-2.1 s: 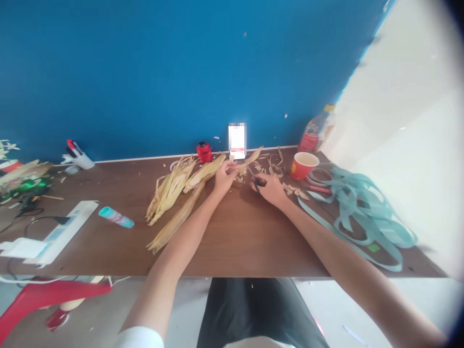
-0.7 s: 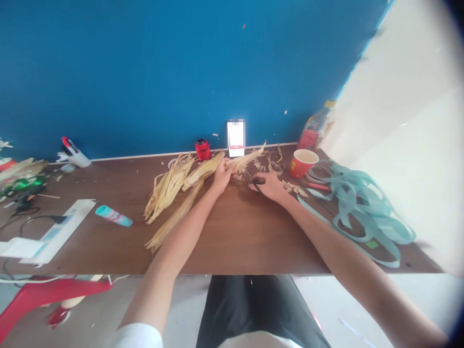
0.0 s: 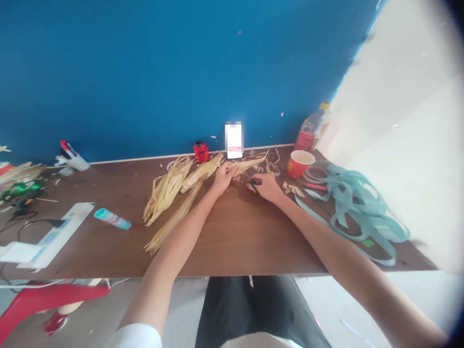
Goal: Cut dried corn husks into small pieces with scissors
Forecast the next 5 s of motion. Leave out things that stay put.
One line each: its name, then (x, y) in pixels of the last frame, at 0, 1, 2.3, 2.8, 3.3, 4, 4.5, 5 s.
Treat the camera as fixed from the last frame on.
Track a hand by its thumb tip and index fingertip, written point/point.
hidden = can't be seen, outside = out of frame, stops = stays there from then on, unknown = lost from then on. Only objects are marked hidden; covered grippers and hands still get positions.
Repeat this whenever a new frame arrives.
black-handled scissors: (253, 180) (244, 166) (231, 172) (233, 171) (233, 173) (244, 165) stops
dried corn husk piece: (245, 165) (232, 165) (216, 164) (220, 163) (222, 163) (228, 164) (235, 167) (236, 167)
right hand: (248, 185)/(248, 185) (238, 170)/(239, 165) (234, 179)/(232, 173) (233, 177)/(232, 171) (235, 178)/(231, 174) (239, 167)/(239, 163) (241, 169)/(243, 160) (243, 168)/(244, 160)

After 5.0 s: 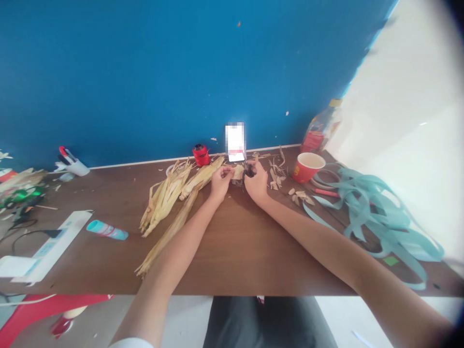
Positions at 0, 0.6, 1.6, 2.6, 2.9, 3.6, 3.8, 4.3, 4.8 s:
black-handled scissors: (248, 169) (247, 169) (236, 174) (236, 176) (235, 177) (235, 177) stops
dried corn husk piece: (238, 172) (236, 172) (221, 167) (221, 164) (219, 165) (222, 165) (223, 165) (220, 165) (218, 166)
left hand: (235, 170)/(232, 170) (238, 171)/(234, 174) (224, 164)/(221, 168) (225, 165)/(221, 168) (225, 165)/(221, 166) (226, 165)/(222, 164) (225, 164)/(222, 164) (223, 165)/(220, 168) (219, 165)/(217, 168)
right hand: (245, 173)/(247, 164) (245, 173)/(246, 164) (237, 182)/(236, 176) stops

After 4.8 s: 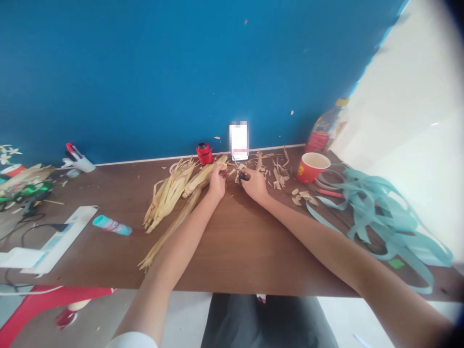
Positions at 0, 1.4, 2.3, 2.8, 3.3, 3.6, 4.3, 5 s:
dried corn husk piece: (221, 165) (217, 163) (220, 163) (221, 164) (223, 164) (224, 164) (226, 168) (232, 167)
left hand: (222, 164)/(221, 167) (223, 162)/(224, 163) (227, 164)/(224, 165) (222, 162)/(222, 167) (225, 162)/(225, 167) (228, 164)/(227, 168) (230, 166)/(227, 172) (235, 167)/(235, 169)

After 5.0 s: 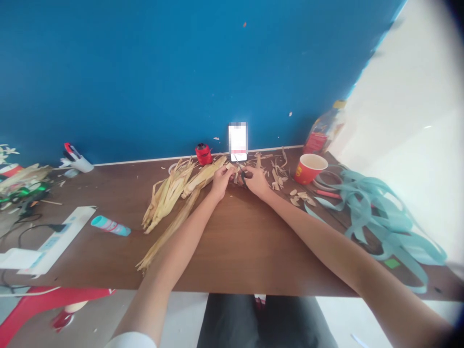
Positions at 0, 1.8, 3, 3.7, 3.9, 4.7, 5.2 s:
dried corn husk piece: (231, 167) (223, 166) (240, 170) (239, 168) (232, 166) (226, 166) (230, 165)
left hand: (234, 168)/(234, 170) (224, 163)/(221, 174) (240, 177)/(238, 186) (241, 170)/(239, 172) (236, 167)/(234, 169) (229, 165)/(228, 166) (233, 166)/(232, 169)
right hand: (242, 179)/(237, 175) (240, 184)/(236, 183) (241, 176)/(242, 164) (244, 174)/(244, 165) (242, 176)/(241, 169) (239, 181)/(237, 177) (239, 180)/(237, 176)

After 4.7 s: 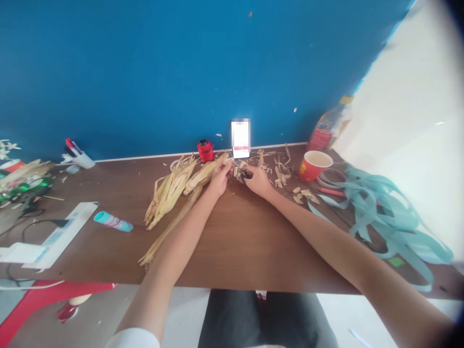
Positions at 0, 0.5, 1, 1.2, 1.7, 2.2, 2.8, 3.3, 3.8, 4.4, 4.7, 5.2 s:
black-handled scissors: (244, 172) (244, 171) (243, 173) (243, 174) (242, 175) (243, 173) (243, 174) (247, 169) (253, 166) stops
dried corn husk piece: (228, 162) (233, 162) (230, 162) (229, 162) (227, 162) (230, 163) (228, 164) (230, 163) (243, 167) (242, 165) (242, 165) (245, 169)
left hand: (232, 161)/(230, 163) (237, 163)/(235, 166) (232, 161)/(230, 164) (230, 161)/(227, 165) (227, 160)/(226, 164) (230, 160)/(229, 166) (231, 161)/(229, 167) (234, 162)/(231, 167) (248, 175)/(243, 176) (244, 168)/(241, 169) (244, 168)/(243, 169) (249, 176)/(247, 176)
right hand: (242, 178)/(240, 174) (242, 177)/(240, 174) (244, 179)/(240, 176) (244, 179)/(240, 178) (244, 180)/(240, 179) (242, 179)/(240, 176) (243, 181)/(241, 180) (246, 175)/(242, 172) (246, 171)/(249, 157) (243, 170)/(248, 159) (244, 170)/(246, 161) (250, 169)/(251, 157)

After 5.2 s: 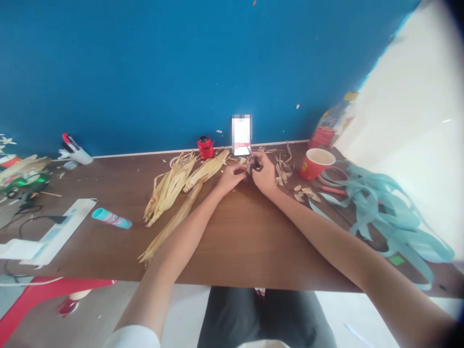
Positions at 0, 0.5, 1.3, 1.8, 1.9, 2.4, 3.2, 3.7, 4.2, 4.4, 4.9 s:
black-handled scissors: (254, 163) (254, 164) (243, 169) (243, 170) (243, 170) (244, 171) (246, 167) (252, 164) stops
dried corn husk piece: (245, 166) (244, 165) (229, 160) (230, 160) (230, 161) (230, 161) (228, 161) (242, 164) (239, 164) (243, 163) (246, 162)
left hand: (249, 174)/(248, 174) (247, 169)/(245, 170) (234, 160)/(231, 162) (233, 160)/(230, 162) (233, 160)/(231, 162) (232, 160)/(231, 163) (229, 158)/(229, 162) (243, 168)/(241, 173) (239, 167)/(240, 168) (244, 167)/(242, 164) (246, 167)/(246, 166)
right hand: (250, 167)/(251, 154) (249, 167)/(251, 154) (243, 176)/(239, 170) (245, 176)/(239, 172) (246, 176)/(239, 173) (246, 176)/(241, 174) (249, 174)/(243, 172) (247, 169)/(248, 155) (251, 169)/(249, 157) stops

